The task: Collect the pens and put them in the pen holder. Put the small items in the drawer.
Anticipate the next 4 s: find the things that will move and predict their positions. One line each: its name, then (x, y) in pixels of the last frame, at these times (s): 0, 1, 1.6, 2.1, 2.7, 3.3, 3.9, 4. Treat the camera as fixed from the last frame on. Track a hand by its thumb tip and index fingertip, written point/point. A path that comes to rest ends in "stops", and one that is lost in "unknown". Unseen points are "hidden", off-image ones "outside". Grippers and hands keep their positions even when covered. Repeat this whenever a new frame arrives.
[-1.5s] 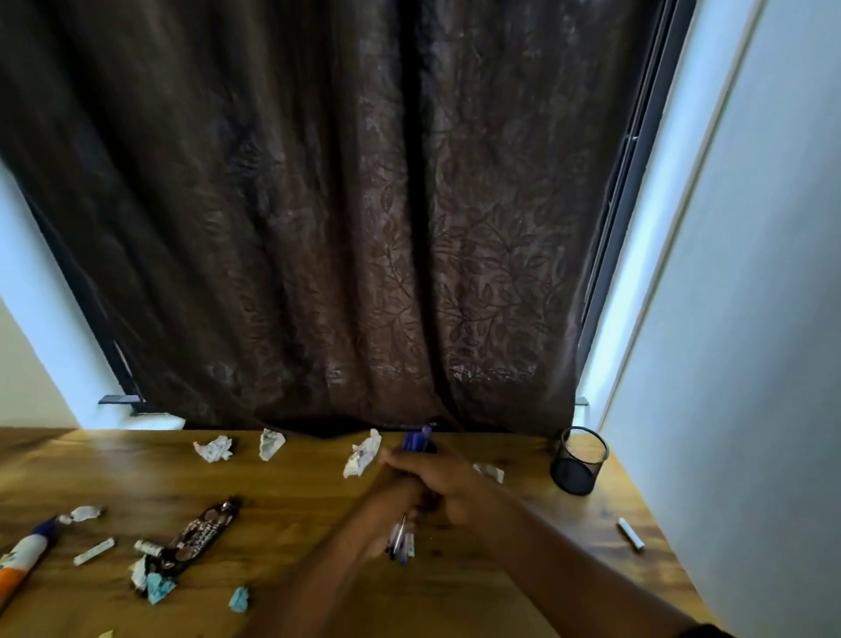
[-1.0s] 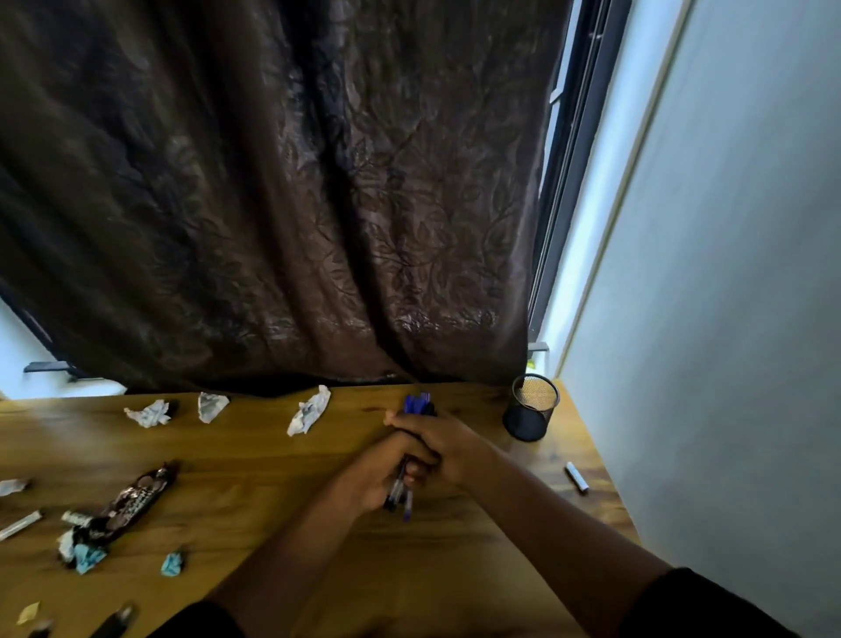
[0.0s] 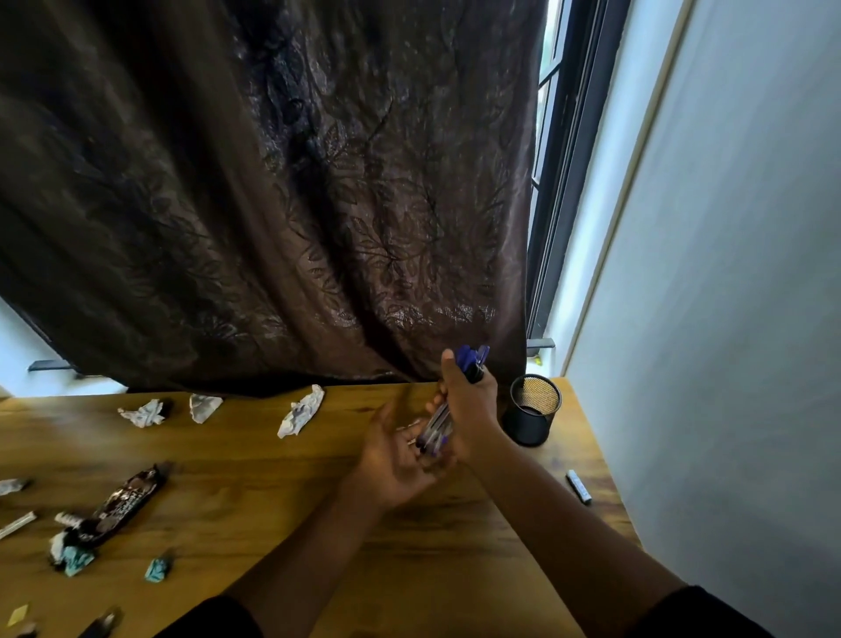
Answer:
bunch of blue and black pens: (453, 399) (561, 357) (565, 379) (546, 386) (541, 392) stops
white battery: (578, 487) (578, 487) (578, 487) (578, 487) (578, 487) (563, 490) (356, 533) (322, 548)
left hand: (401, 400)/(443, 423) (521, 421)/(493, 381) (549, 423)/(524, 369) (537, 433)/(511, 371) (463, 556)/(476, 498) (433, 624)/(451, 569) (315, 500)/(362, 511) (294, 511)/(338, 519)
right hand: (443, 354)/(448, 371) (556, 320)/(549, 334) (551, 353)/(552, 371) (547, 357)/(569, 352) (569, 425)/(589, 408) (565, 496)/(557, 481) (374, 539)/(348, 517) (355, 533)/(345, 514)

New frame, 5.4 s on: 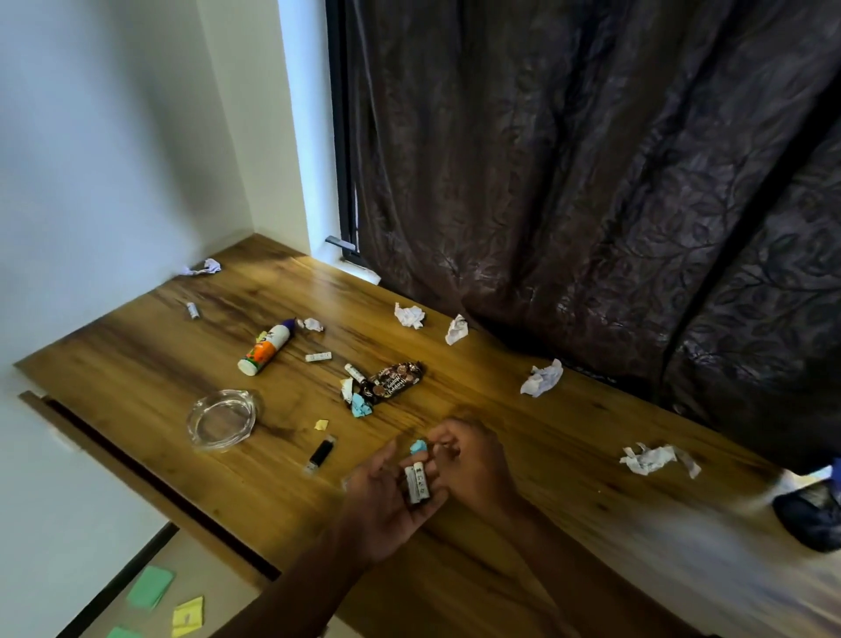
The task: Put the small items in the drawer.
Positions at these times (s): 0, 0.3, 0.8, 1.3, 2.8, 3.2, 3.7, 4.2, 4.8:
white battery: (411, 484) (362, 479) (323, 480) (306, 433) (280, 364) (266, 363) (250, 363) hidden hidden
white battery: (420, 480) (372, 475) (332, 477) (316, 430) (293, 366) (281, 364) (265, 365) hidden hidden
white battery: (353, 372) (353, 372) (353, 372) (353, 372) (274, 340) (255, 356) (238, 358) hidden hidden
white battery: (318, 357) (318, 357) (318, 357) (318, 357) (318, 357) (318, 357) (311, 341) (224, 322) hidden
left hand: (399, 444)/(432, 458) (354, 437)/(382, 452) (309, 445)/(340, 451) (293, 398)/(322, 406) (264, 329)/(295, 345) (259, 332)/(279, 342) (235, 327)/(260, 338) (207, 323)/(241, 320) (124, 342)/(161, 339)
right hand: (440, 446)/(430, 438) (434, 435)/(430, 414) (440, 443)/(435, 417) (440, 440)/(435, 417) (277, 328)/(279, 323) (317, 328)/(319, 331) (301, 340)/(309, 336) (218, 327)/(228, 322) (182, 314)/(176, 304)

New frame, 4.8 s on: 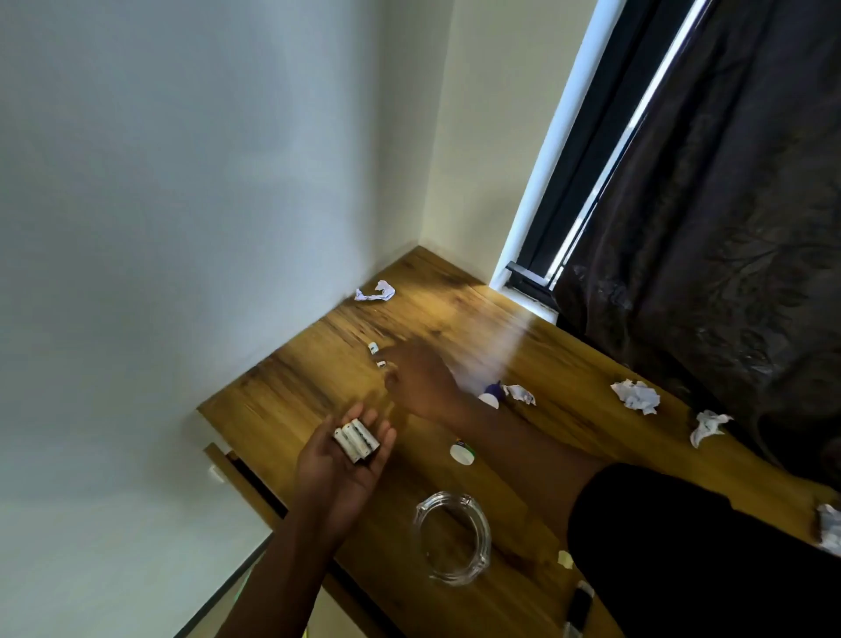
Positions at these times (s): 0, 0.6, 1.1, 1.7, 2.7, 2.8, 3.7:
white battery: (377, 355) (381, 375) (433, 484) hidden hidden hidden hidden
left hand: (337, 415)/(369, 407) (348, 428)/(369, 419) (451, 494)/(459, 485) (451, 553)/(465, 529) (443, 553)/(439, 525) (440, 558)/(439, 539) (452, 565)/(439, 518)
right hand: (389, 374)/(377, 356) (394, 388)/(387, 378) (446, 502)/(461, 505) (446, 549)/(451, 516) (480, 528)/(467, 511) (480, 526)/(469, 515) (460, 517)/(463, 508)

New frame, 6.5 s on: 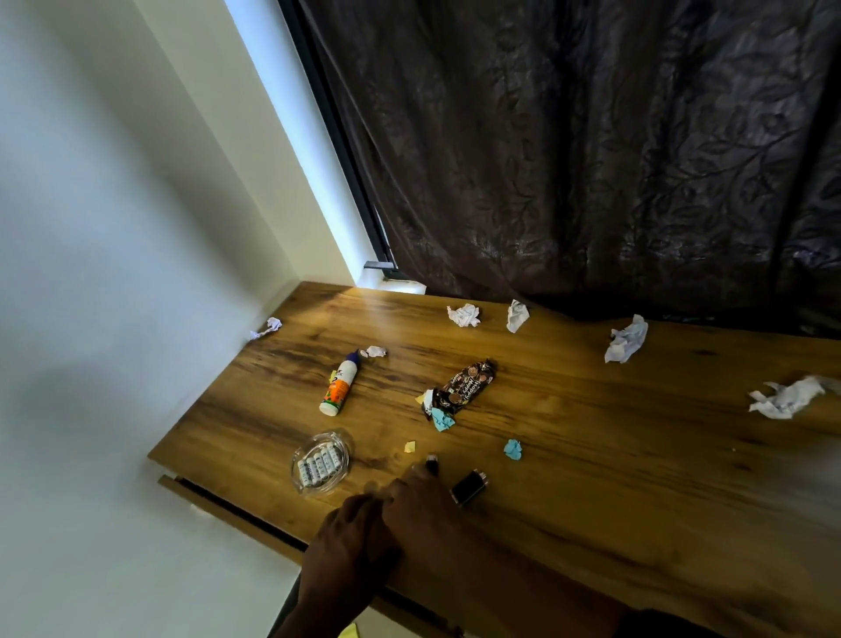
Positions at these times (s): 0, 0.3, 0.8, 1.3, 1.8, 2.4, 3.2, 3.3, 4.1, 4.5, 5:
wooden drawer: (282, 547) (282, 547) (282, 547) (285, 535) (278, 546) (275, 581) (257, 628) (255, 630) (265, 637) (265, 637) (265, 627)

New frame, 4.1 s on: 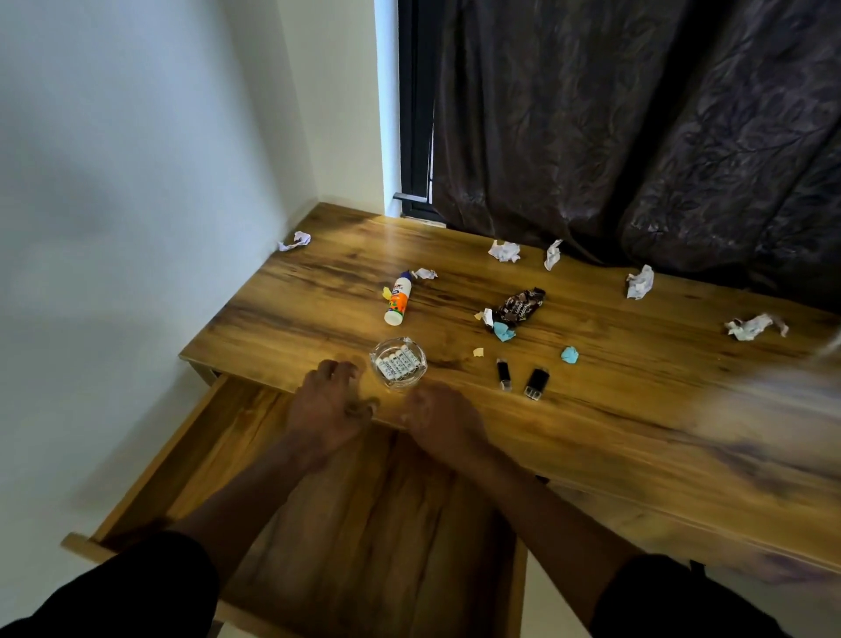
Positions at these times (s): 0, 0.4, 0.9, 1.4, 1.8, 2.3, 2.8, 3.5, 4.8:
clear glass ashtray: (398, 362) (398, 362) (398, 362) (398, 362) (398, 362) (398, 362) (398, 362) (393, 361) (363, 537)
wooden drawer: (335, 526) (335, 526) (327, 515) (322, 527) (313, 553) (305, 578) (321, 570) stops
left hand: (375, 409)/(355, 376) (359, 575)/(341, 557) outside/(319, 620) outside outside outside (298, 627)/(305, 619) (346, 396)/(320, 369) (346, 401)/(327, 352)
right hand: (399, 414)/(406, 401) (383, 448)/(392, 447) outside/(349, 619) outside outside outside outside (374, 388)/(401, 341) (346, 580)/(359, 502)

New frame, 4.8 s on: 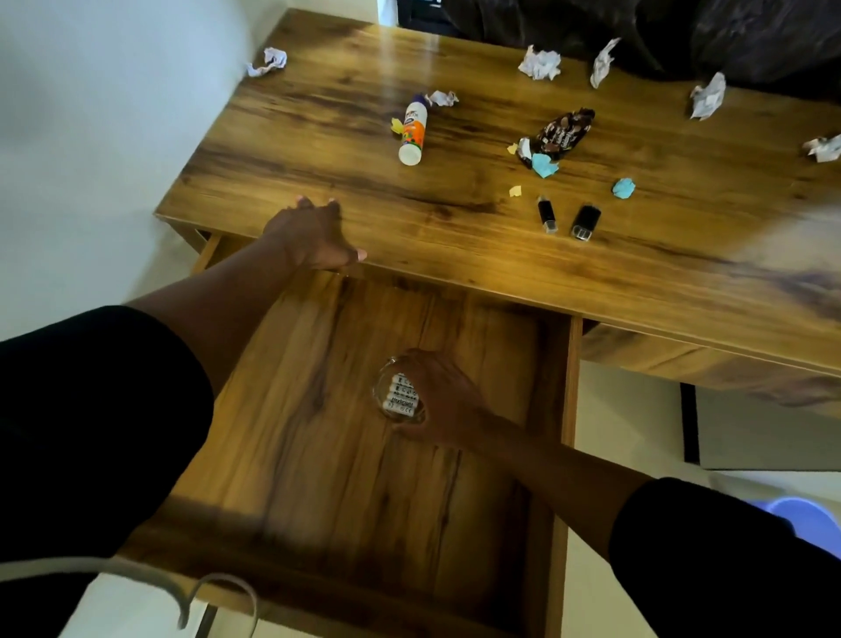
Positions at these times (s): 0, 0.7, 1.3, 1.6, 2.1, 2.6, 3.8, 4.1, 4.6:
white and orange glue bottle: (414, 130) (414, 130) (412, 131) (419, 129) (386, 259) (455, 386) (446, 395) stops
left hand: (368, 255)/(335, 200) (363, 257)/(330, 198) (363, 253)/(332, 193) (360, 255)/(332, 196) (362, 256)/(333, 206) (366, 257)/(333, 204) (362, 263)/(337, 224) (480, 238)/(491, 212) (563, 239)/(550, 203)
right hand: (391, 429)/(395, 359) (397, 274)/(398, 248) (396, 132)/(421, 114) (392, 118)/(426, 128) (373, 283)/(391, 265) (442, 397)/(454, 385) (564, 248)/(565, 220) (575, 239)/(576, 199) (577, 244)/(576, 210)

